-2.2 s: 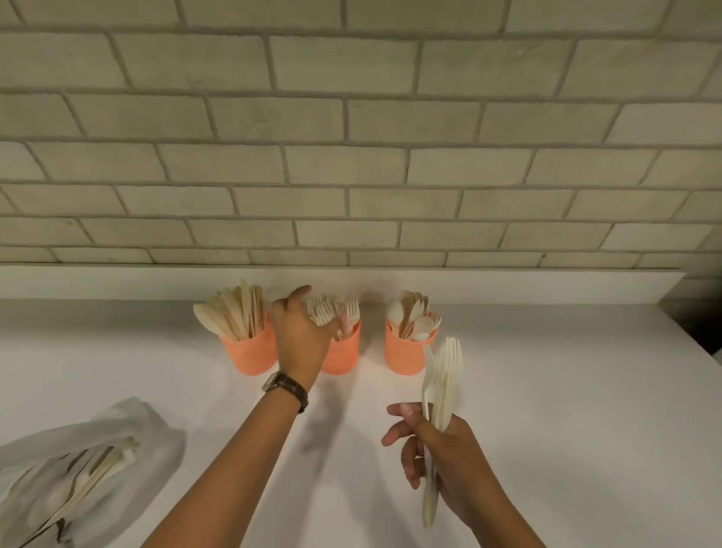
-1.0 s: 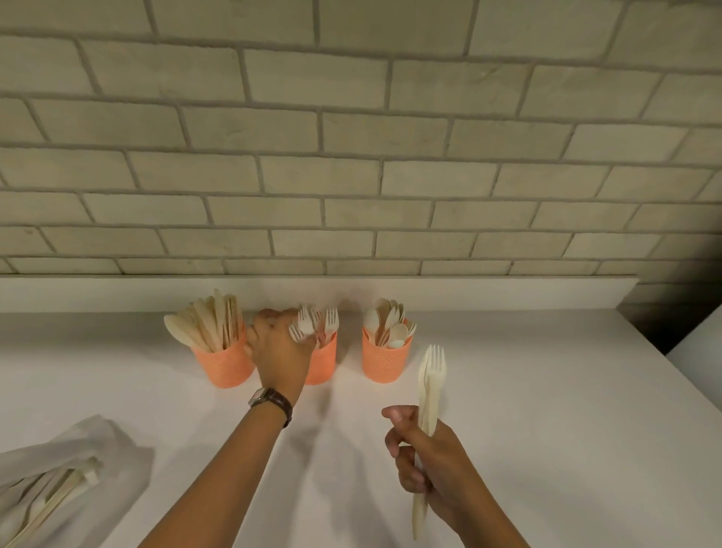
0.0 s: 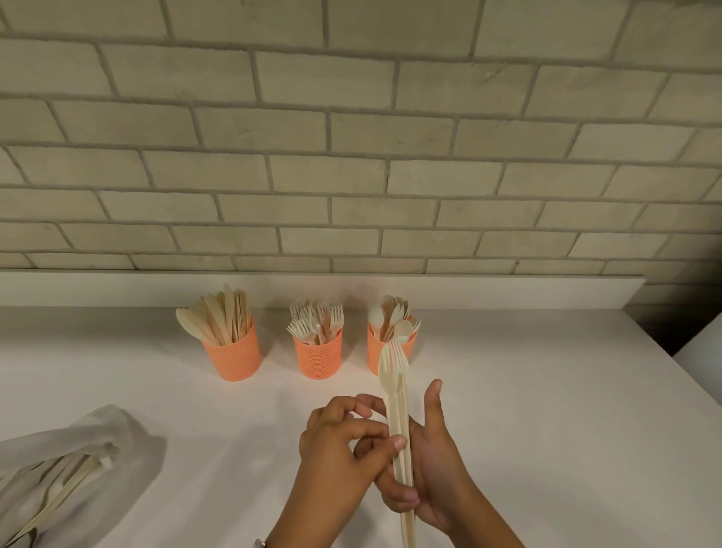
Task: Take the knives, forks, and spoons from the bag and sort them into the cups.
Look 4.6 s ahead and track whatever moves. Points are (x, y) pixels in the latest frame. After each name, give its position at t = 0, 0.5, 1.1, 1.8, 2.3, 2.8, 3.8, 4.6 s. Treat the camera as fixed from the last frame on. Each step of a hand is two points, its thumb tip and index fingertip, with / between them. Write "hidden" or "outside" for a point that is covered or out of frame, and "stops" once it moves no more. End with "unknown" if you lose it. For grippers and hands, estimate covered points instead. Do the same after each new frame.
translucent plastic bag: (70, 480) (70, 480) (70, 480) (70, 480) (70, 480) (70, 480) (70, 480) (50, 485)
white plastic fork: (398, 412) (347, 379) (225, 375) (89, 369) (133, 354) (275, 304) hidden hidden
bunch of cream plastic knives: (402, 446) (407, 439) (370, 422) (242, 291) hidden hidden hidden hidden
left hand: (409, 446)/(405, 441) (358, 398)/(375, 401) (245, 391)/(260, 390) (105, 387)/(117, 384) (150, 370)/(146, 369) (289, 306)/(287, 315) (32, 511)/(40, 513) outside
right hand: (433, 382)/(351, 402) (387, 436)/(374, 408) (349, 423)/(335, 414) (228, 290)/(222, 286) (202, 352)/(233, 314) (295, 419)/(306, 382) (126, 508)/(109, 504) (47, 508)/outside

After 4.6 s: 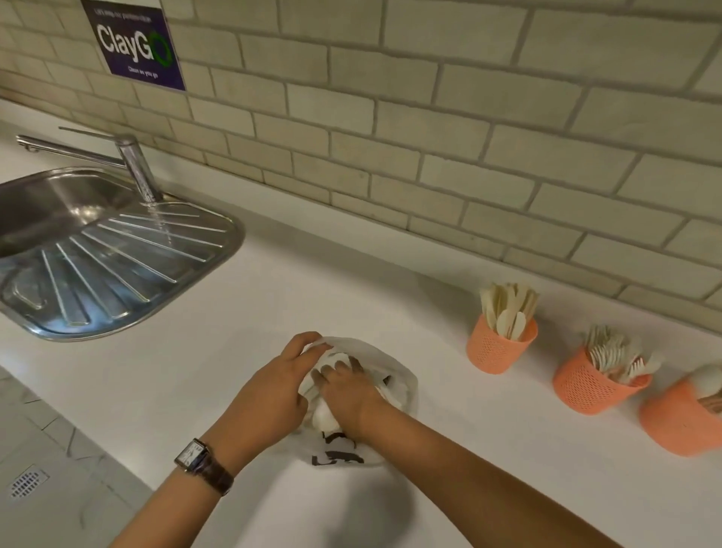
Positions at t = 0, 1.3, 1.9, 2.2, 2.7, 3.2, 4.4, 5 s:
translucent plastic bag: (350, 398) (348, 409) (323, 390) (315, 398) (326, 384) (322, 362) (629, 469) (629, 469)
handful of plastic cutlery, mostly spoons: (333, 401) (335, 415) (338, 403) (356, 369) (388, 310) (478, 287) outside outside
few cream plastic knives: hidden hidden hidden hidden (399, 291) (479, 262) outside outside
left hand: (293, 391)/(332, 342) (292, 390)/(335, 347) (239, 409)/(301, 343) (275, 397)/(304, 326) (290, 388)/(298, 323) (294, 373)/(286, 306) outside outside
right hand: (345, 415)/(318, 363) (333, 400)/(331, 389) (347, 403)/(341, 389) (347, 373)/(336, 361) (357, 323)/(357, 326) (441, 267)/(437, 282) outside outside

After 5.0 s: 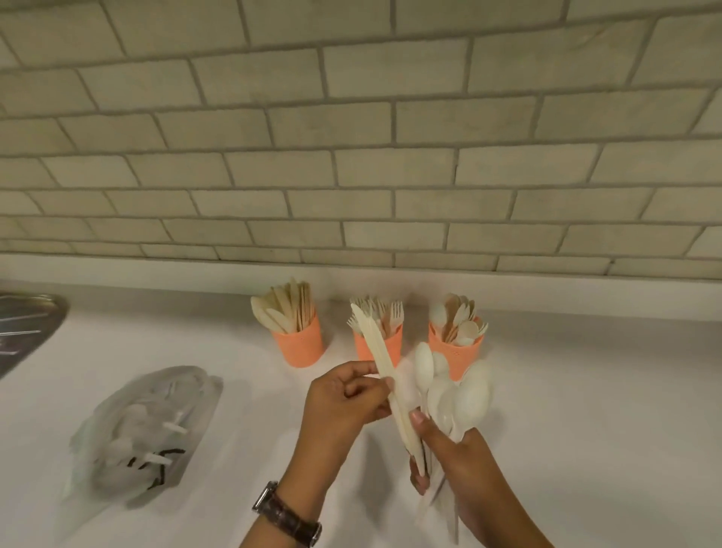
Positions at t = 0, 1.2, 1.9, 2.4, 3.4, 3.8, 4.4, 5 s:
handful of plastic cutlery, mostly spoons: (449, 429) (416, 409) (482, 433) (474, 421) (475, 437) (483, 445) (506, 448) (544, 433)
few cream plastic knives: (387, 382) (379, 468) (276, 285) (287, 277) hidden hidden hidden hidden
small bunch of white plastic spoons: hidden hidden hidden hidden (444, 399) (443, 412) (423, 362) (456, 322)
left hand: (391, 382)/(389, 369) (371, 457)/(386, 473) (280, 297)/(282, 286) (288, 288)/(291, 281) (454, 409)/(443, 411) (458, 422)/(459, 447) (433, 370)/(439, 371) (444, 330)/(441, 315)
right hand: (408, 413)/(404, 427) (406, 436)/(413, 430) (438, 422)/(447, 438) (432, 421)/(445, 439) (427, 448)/(418, 421) (430, 447)/(424, 421) (468, 427)/(438, 419) (500, 410)/(479, 408)

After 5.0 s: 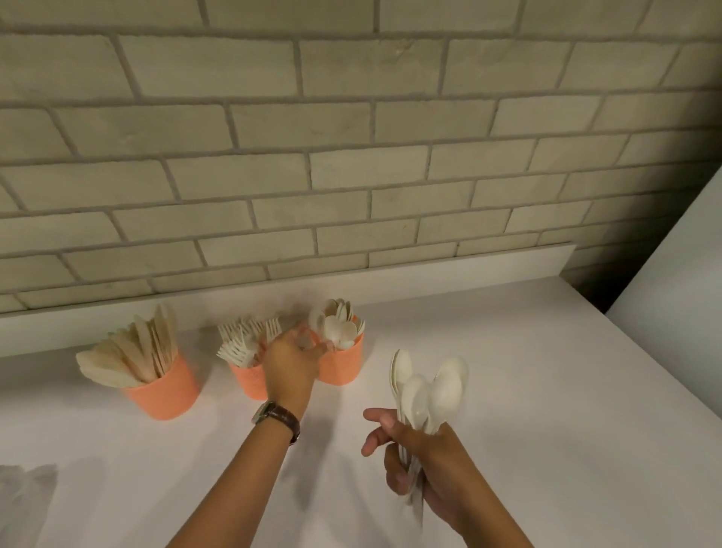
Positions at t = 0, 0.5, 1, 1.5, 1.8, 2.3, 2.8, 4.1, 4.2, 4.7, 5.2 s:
handful of plastic cutlery, mostly spoons: (421, 427) (411, 440) (448, 438) (444, 420) (445, 421) (424, 425) (403, 412) (448, 363) (446, 354) (382, 305) (348, 328)
small bunch of white plastic spoons: (400, 407) (385, 424) (319, 313) (328, 338) hidden hidden hidden hidden hidden hidden hidden
small bunch of white plastic spoons: hidden hidden hidden hidden hidden hidden (376, 407) (325, 314) (331, 307) (330, 332) hidden
left hand: (326, 344)/(321, 330) (390, 425)/(384, 444) (322, 309)/(322, 302) (342, 352)/(310, 333) (414, 413)/(414, 406) (417, 446)/(423, 422) (405, 412)/(418, 425) (344, 325)/(344, 313) (345, 310)/(346, 301) (350, 330)/(316, 309) (296, 376)/(271, 342)
right hand: (380, 419)/(364, 419) (359, 465)/(345, 444) (409, 421)/(382, 433) (398, 436)/(390, 427) (402, 458)/(391, 440) (406, 442)/(412, 438) (401, 435)/(392, 443) (445, 381)/(429, 374) (439, 372)/(425, 368) (376, 313)/(375, 310) (342, 335)/(351, 332)

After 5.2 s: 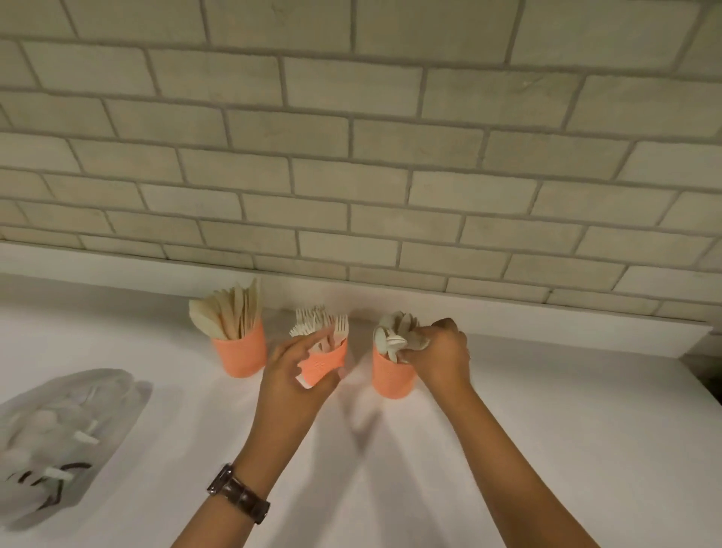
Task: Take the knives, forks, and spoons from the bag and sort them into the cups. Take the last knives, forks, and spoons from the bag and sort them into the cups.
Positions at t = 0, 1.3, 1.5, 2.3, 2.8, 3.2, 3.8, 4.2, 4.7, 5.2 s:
translucent plastic bag: (62, 441) outside outside outside outside outside outside outside outside outside
handful of plastic forks and spoons: hidden hidden (5, 441) (5, 446) (14, 439) (19, 412) outside outside outside (1, 438)
left hand: (346, 369)/(331, 329) outside/(12, 432) outside outside outside outside outside outside/(1, 384) outside/(10, 355) outside/(21, 351)
right hand: (399, 346)/(408, 346) (25, 460)/(22, 452) (48, 457)/(31, 458) outside/(33, 414) (19, 422)/(25, 429) (43, 427)/(47, 400) outside (8, 416)/(15, 422) (26, 414)/(25, 374) (27, 385)/(35, 392)

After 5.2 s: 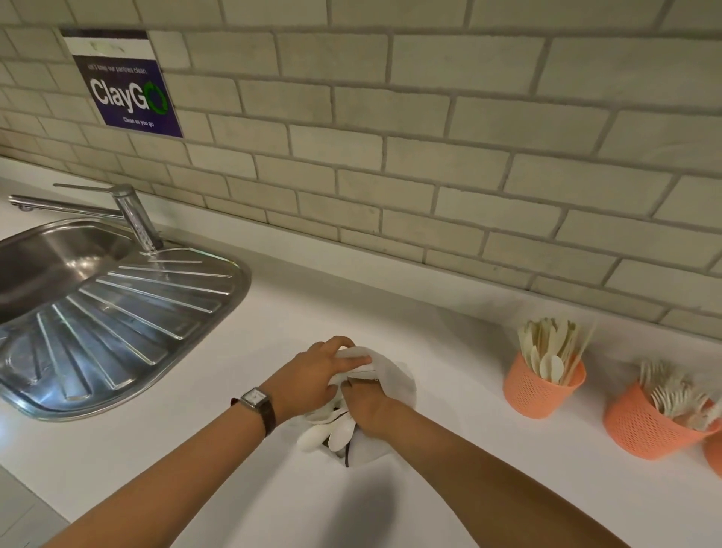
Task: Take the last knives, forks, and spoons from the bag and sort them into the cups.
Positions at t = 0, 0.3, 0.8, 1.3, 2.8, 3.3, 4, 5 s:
translucent plastic bag: (355, 404) (356, 414) (361, 407) (369, 401) (359, 426) (362, 410) stops
handful of plastic forks and spoons: (333, 429) (336, 425) (360, 409) (366, 404) (446, 367) (513, 449) outside outside
left hand: (329, 381)/(369, 355) (289, 437)/(340, 370) (295, 419)/(348, 361) (322, 421)/(345, 348) (341, 428)/(343, 435) (342, 469)/(338, 431) outside outside
right hand: (351, 383)/(346, 387) (349, 407)/(347, 410) (385, 399)/(389, 402) (389, 386)/(380, 375) (424, 368)/(410, 375) (485, 446)/(467, 453) outside outside

